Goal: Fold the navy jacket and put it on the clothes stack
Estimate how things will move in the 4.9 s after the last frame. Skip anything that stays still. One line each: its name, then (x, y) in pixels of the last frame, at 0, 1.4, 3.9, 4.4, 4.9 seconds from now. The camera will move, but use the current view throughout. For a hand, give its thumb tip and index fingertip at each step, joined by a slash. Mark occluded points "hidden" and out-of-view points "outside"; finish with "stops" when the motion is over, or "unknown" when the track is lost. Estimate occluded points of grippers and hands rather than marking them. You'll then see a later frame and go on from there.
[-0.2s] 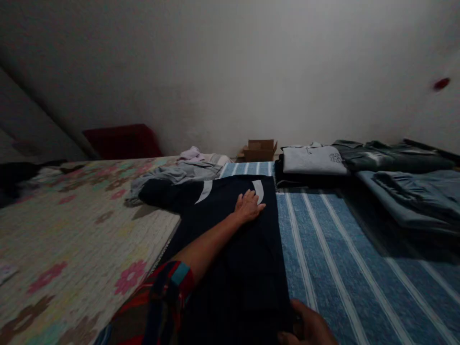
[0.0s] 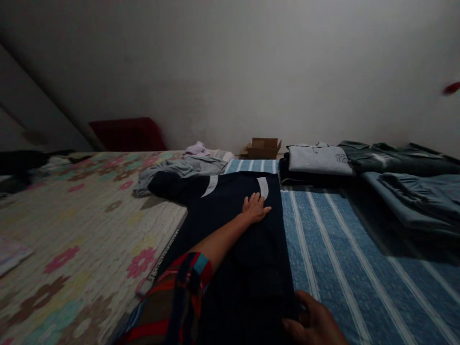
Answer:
navy jacket with grey patches: (241, 247) (230, 260) (222, 233) (231, 234) (244, 239)
left hand: (271, 206)/(265, 200) (209, 285)/(205, 261) unknown
right hand: (282, 322)/(284, 304) (263, 291)/(257, 287) (165, 176)/(166, 179) (222, 139)/(223, 139) (289, 165)/(288, 165)

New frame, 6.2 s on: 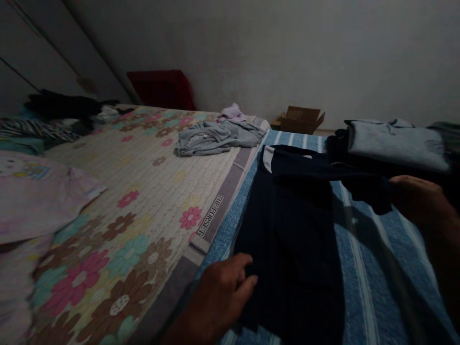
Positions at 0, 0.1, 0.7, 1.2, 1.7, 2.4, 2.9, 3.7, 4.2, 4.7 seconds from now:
left hand: (248, 280)/(253, 269) (230, 276)/(237, 265) (244, 323)/(243, 294) (245, 322)/(237, 260) (227, 316)/(234, 263) (236, 315)/(255, 286) (238, 315)/(256, 290) (238, 318)/(254, 289) (234, 317)/(254, 298) (256, 274)/(266, 266)
right hand: (389, 185)/(389, 185) (384, 192)/(385, 192) (286, 232)/(269, 222) (274, 220)/(263, 217) (282, 222)/(276, 224) (284, 219)/(276, 220) (284, 227)/(270, 223) (281, 250)/(272, 248) (274, 274)/(271, 272) (315, 229)/(308, 230)

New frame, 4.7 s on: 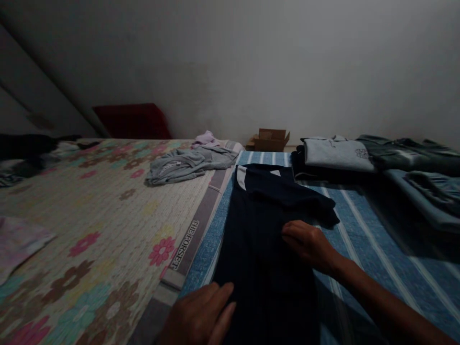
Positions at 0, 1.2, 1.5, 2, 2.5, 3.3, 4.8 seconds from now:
navy jacket with grey patches: (267, 247) (268, 218) (269, 214) (271, 213) (266, 212) stops
left hand: (231, 297)/(241, 287) (252, 221)/(252, 211) (254, 216)/(255, 208) (250, 209)/(255, 205) (244, 186)/(247, 184) (247, 168)/(244, 168) (247, 167)/(243, 168)
right hand: (286, 239)/(282, 241) (290, 191)/(294, 192) (294, 188)/(296, 190) (304, 200)/(306, 202) (282, 186)/(282, 182) (249, 175)/(249, 173) (251, 175)/(252, 174)

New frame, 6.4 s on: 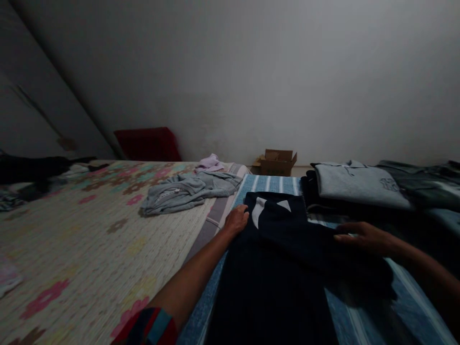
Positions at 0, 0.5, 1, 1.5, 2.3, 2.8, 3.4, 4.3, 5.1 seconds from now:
navy jacket with grey patches: (277, 268) (275, 270) (269, 265) (273, 271) (278, 265) (275, 264) (275, 254) stops
left hand: (248, 213)/(250, 209) (253, 221)/(255, 223) (252, 225)/(255, 219) (253, 226)/(256, 223) (257, 208)/(260, 203) (254, 202)/(258, 200) (255, 199)/(254, 198) (260, 196)/(256, 191) (255, 186)/(253, 189)
right hand: (336, 235)/(334, 235) (324, 263)/(336, 273) (281, 295)/(279, 297) (317, 257)/(316, 267) (367, 239)/(363, 248) unknown

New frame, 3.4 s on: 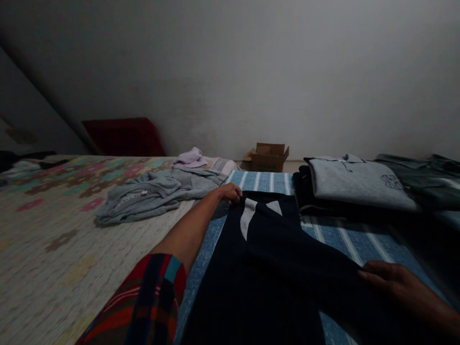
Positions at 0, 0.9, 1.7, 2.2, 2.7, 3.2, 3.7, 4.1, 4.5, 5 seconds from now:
navy jacket with grey patches: (262, 270) (266, 270) (266, 269) (264, 271) (266, 285) (266, 334) outside outside outside outside
left hand: (241, 201)/(241, 200) (248, 197)/(243, 192) (242, 186)/(240, 188) (243, 193)/(240, 197) (241, 201)/(237, 196) (237, 307)/(237, 277) outside outside outside outside

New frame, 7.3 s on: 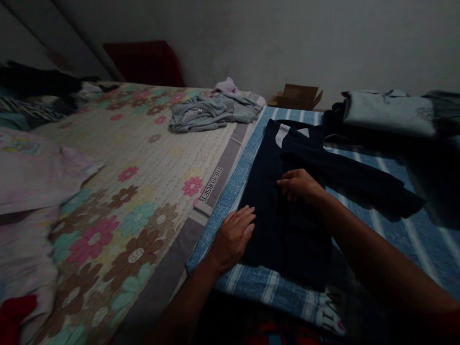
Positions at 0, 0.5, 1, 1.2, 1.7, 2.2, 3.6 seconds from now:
left hand: (251, 227)/(259, 217) (236, 224)/(244, 214) (242, 228)/(249, 220) (243, 229)/(250, 219) (254, 234)/(263, 222) (262, 240)/(272, 228) (252, 237)/(263, 225)
right hand: (278, 183)/(280, 184) (272, 236)/(261, 236) (278, 233)/(269, 235) (277, 233)/(269, 234) (320, 221)/(313, 224) (300, 246)/(290, 244) (286, 252)/(278, 254)

